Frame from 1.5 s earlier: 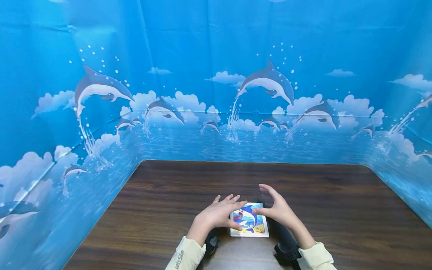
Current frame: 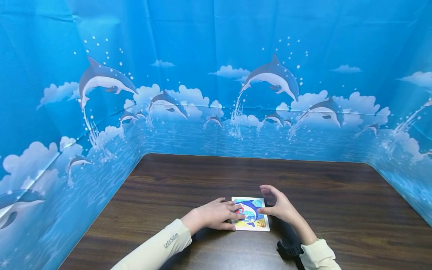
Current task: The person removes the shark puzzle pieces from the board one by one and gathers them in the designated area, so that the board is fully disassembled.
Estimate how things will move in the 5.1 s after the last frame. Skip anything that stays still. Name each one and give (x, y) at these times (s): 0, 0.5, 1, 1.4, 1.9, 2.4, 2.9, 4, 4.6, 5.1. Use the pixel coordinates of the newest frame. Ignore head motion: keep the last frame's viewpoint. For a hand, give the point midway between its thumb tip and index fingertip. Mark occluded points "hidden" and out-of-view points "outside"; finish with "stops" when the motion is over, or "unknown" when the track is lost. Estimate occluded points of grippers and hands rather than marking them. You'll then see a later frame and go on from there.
right hand: (254, 198) (253, 202) (252, 205) (251, 207) (250, 207) (251, 209) (251, 209) (254, 207) stops

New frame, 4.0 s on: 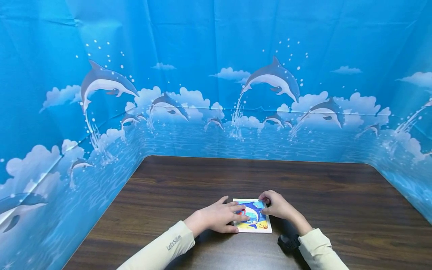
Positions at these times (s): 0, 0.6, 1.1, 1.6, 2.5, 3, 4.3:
light blue corner puzzle piece: (259, 205) (259, 205) (259, 206) (260, 206) (260, 206) (278, 201) (302, 208)
right hand: (255, 208) (254, 208) (255, 208) (254, 210) (253, 209) (272, 204) (297, 210)

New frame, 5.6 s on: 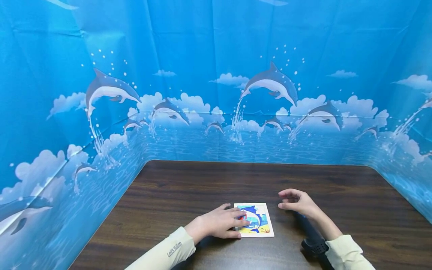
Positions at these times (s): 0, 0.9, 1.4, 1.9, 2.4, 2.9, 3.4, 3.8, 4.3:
right hand: (275, 200) (265, 202) (257, 201) (250, 205) (249, 207) stops

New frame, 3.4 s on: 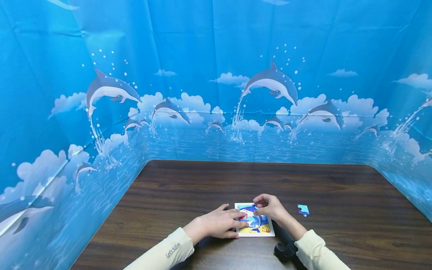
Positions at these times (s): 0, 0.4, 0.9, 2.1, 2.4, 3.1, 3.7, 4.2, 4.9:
dark blue puzzle piece with fin: (251, 208) (251, 208) (252, 207) (255, 201) (263, 201) (278, 206) (280, 208) (281, 209) (285, 210)
right hand: (249, 209) (247, 210) (249, 209) (253, 202) (261, 202) (277, 208) (279, 210) (279, 211) (283, 212)

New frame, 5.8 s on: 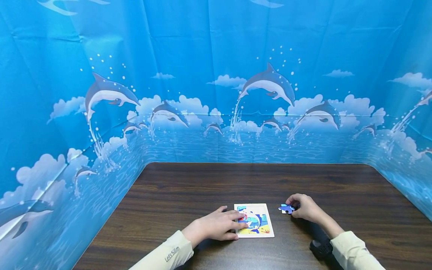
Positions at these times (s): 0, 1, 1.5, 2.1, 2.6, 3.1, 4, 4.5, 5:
right hand: (285, 211) (286, 204) (279, 198) (269, 193) (261, 198) (250, 202) (240, 208) (237, 212) (236, 214)

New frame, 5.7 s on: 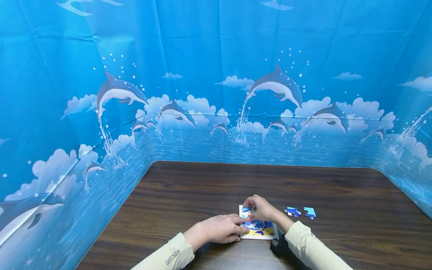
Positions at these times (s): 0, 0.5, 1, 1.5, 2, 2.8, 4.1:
blue and white corner puzzle piece: (246, 210) (246, 209) (246, 209) (246, 211) (248, 211) (262, 210) (277, 207)
right hand: (241, 215) (240, 214) (240, 214) (239, 215) (240, 214) (256, 211) (271, 208)

